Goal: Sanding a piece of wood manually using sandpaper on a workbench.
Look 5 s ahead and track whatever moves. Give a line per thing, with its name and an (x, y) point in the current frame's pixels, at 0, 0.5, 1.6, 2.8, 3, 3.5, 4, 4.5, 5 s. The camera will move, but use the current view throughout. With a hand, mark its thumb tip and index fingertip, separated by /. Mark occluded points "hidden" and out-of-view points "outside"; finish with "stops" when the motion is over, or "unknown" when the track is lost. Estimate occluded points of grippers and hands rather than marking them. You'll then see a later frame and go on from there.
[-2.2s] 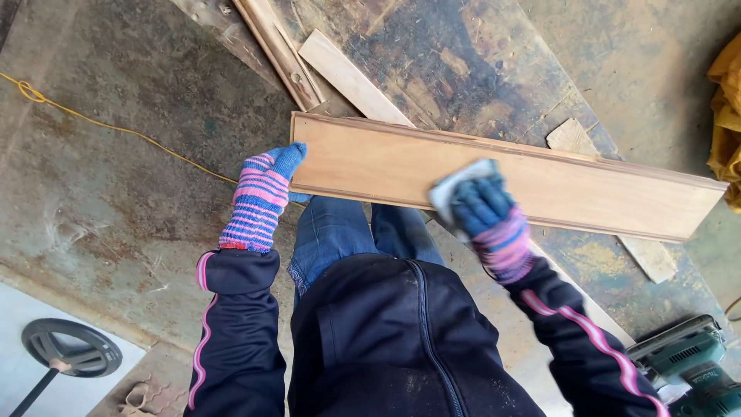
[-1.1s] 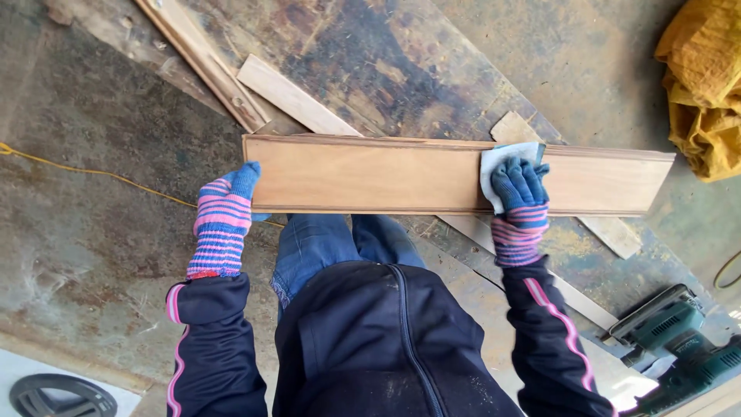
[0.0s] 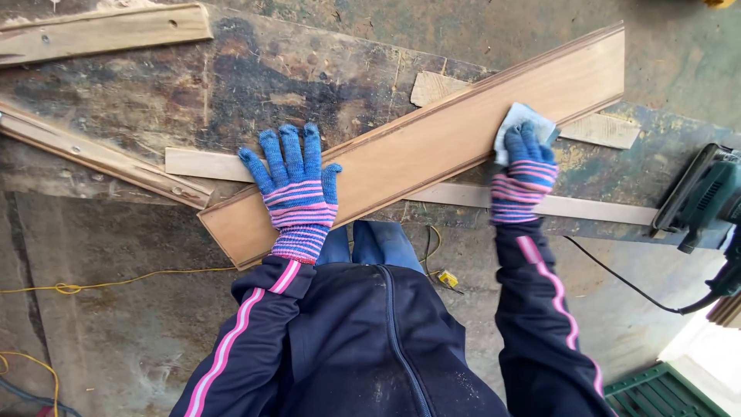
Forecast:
long wooden board with grooved edges: (419, 148) (409, 165) (407, 165) (387, 164) (398, 156) (397, 157) (390, 155) stops
folded pale blue sandpaper: (523, 131) (518, 144) (474, 142) (574, 92) (451, 129) (493, 97) (542, 89) (477, 136) (470, 139)
left hand: (339, 169)/(309, 127) (335, 170)/(301, 131) (336, 162)/(296, 134) (368, 148)/(322, 114) (374, 144)/(332, 109) (377, 141)/(334, 105) stops
right hand: (488, 164)/(493, 136) (503, 168)/(492, 150) (474, 168)/(460, 150) (559, 109)/(556, 92) (450, 157)/(447, 126) (488, 128)/(486, 97) (512, 131)/(510, 97) (476, 158)/(472, 135) (467, 162)/(465, 138)

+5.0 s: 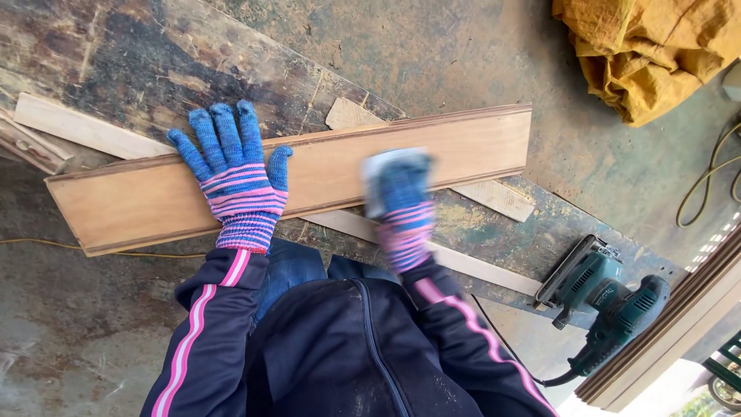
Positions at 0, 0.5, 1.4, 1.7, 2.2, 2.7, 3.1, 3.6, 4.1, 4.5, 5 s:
long wooden board with grooved edges: (301, 175) (300, 174) (302, 176) (304, 176) (303, 173) (298, 171) (294, 174) (293, 171) (311, 181) (320, 182) (324, 184)
folded pale blue sandpaper: (395, 178) (393, 175) (503, 130) (332, 180) (342, 185) (405, 168) (430, 170) (505, 158) (509, 153) (494, 157) (407, 157)
left hand: (288, 152)/(240, 102) (287, 151)/(238, 101) (290, 152)/(239, 101) (289, 153)/(242, 101) (290, 149)/(242, 99) (287, 148)/(237, 98) (288, 148)/(236, 98) (289, 146)/(239, 98) (274, 166)/(231, 129) (287, 162)/(242, 124) (294, 168)/(258, 116)
right hand: (389, 201)/(388, 175) (397, 196)/(392, 167) (482, 153)/(481, 133) (361, 203)/(346, 165) (363, 212)/(348, 176) (413, 196)/(406, 160) (412, 197)/(407, 169) (478, 179)/(480, 158) (460, 190)/(460, 165) (478, 175)/(481, 153) (410, 175)/(410, 147)

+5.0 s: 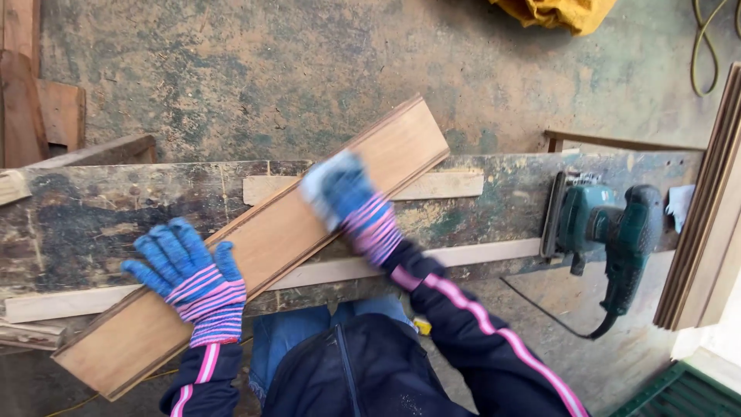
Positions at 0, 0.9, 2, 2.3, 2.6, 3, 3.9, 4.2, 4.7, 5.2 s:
long wooden board with grooved edges: (264, 244) (262, 253) (281, 213) (272, 246) (282, 208) (271, 228) (260, 230) (254, 212) (254, 212) (273, 221)
folded pale blue sandpaper: (332, 188) (404, 131) (279, 213) (407, 114) (274, 199) (389, 89) (304, 222) (286, 246) (277, 263) (285, 201)
left hand: (231, 243)/(179, 218) (258, 279)/(241, 229) (252, 243)/(243, 203) (258, 269)/(248, 224) (252, 238)/(239, 198) (251, 255)/(236, 210) (261, 258)/(234, 196) (254, 255)/(260, 222) (254, 262)/(263, 248) (248, 253)/(209, 192)
right hand: (344, 201)/(329, 179) (379, 149)/(385, 132) (297, 224)/(302, 213) (418, 145)/(415, 159) (338, 195)/(327, 197) (380, 102)/(376, 99) (312, 230)/(305, 206) (287, 270)/(283, 229) (270, 300)/(268, 237) (301, 196)/(298, 173)

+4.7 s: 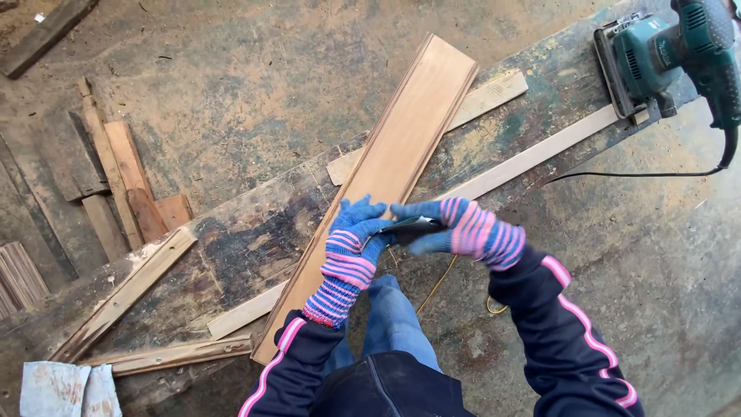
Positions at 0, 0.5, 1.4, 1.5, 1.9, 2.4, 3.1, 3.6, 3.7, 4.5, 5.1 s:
long wooden board with grooved edges: (373, 195) (388, 205) (390, 203) (389, 197) (388, 195) (389, 192) (390, 183) (392, 193) (392, 189) (389, 196) (388, 193)
folded pale blue sandpaper: (408, 228) (392, 184) (447, 61) (415, 126) (447, 65) (450, 118) (466, 70) (433, 74) (436, 53) (410, 162) (450, 96)
left hand: (388, 238)/(392, 222) (377, 239)/(333, 200) (367, 236)/(339, 201) (366, 235)/(338, 201) (364, 232)/(338, 198) (364, 232)/(336, 200) (368, 227)/(338, 196) (371, 232)/(343, 200) (372, 228)/(344, 196) stops
right hand: (416, 256)/(393, 209) (403, 175)/(394, 156) (445, 77)/(441, 69) (429, 121)/(429, 120) (440, 94)/(438, 86) (441, 125)/(435, 115) (440, 132)/(437, 130) (430, 93)/(427, 88) (432, 73)/(421, 60) (420, 149)/(408, 134) (448, 108)/(442, 97)

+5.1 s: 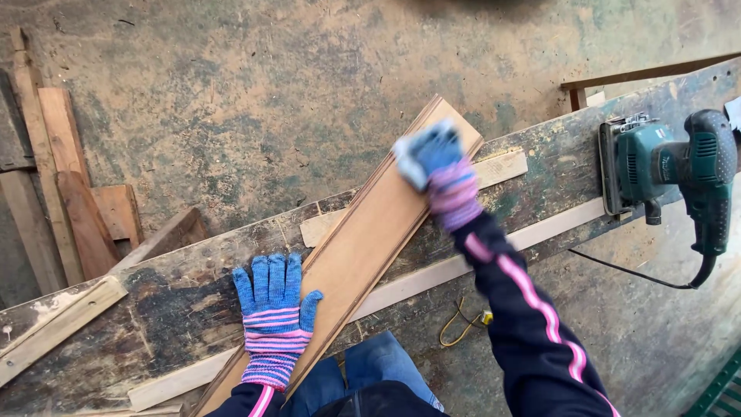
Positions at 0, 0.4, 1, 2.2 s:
long wooden board with grooved edges: (344, 263) (343, 262) (347, 259) (340, 246)
folded pale blue sandpaper: (424, 153) (386, 209) (418, 176) (349, 234)
left hand: (320, 296)/(294, 256) (319, 294)/(292, 256) (321, 295)/(295, 256) (302, 385)/(252, 318)
right hand: (421, 165)/(416, 151) (412, 189)/(401, 173) (421, 182)/(411, 171) (352, 249)/(345, 237)

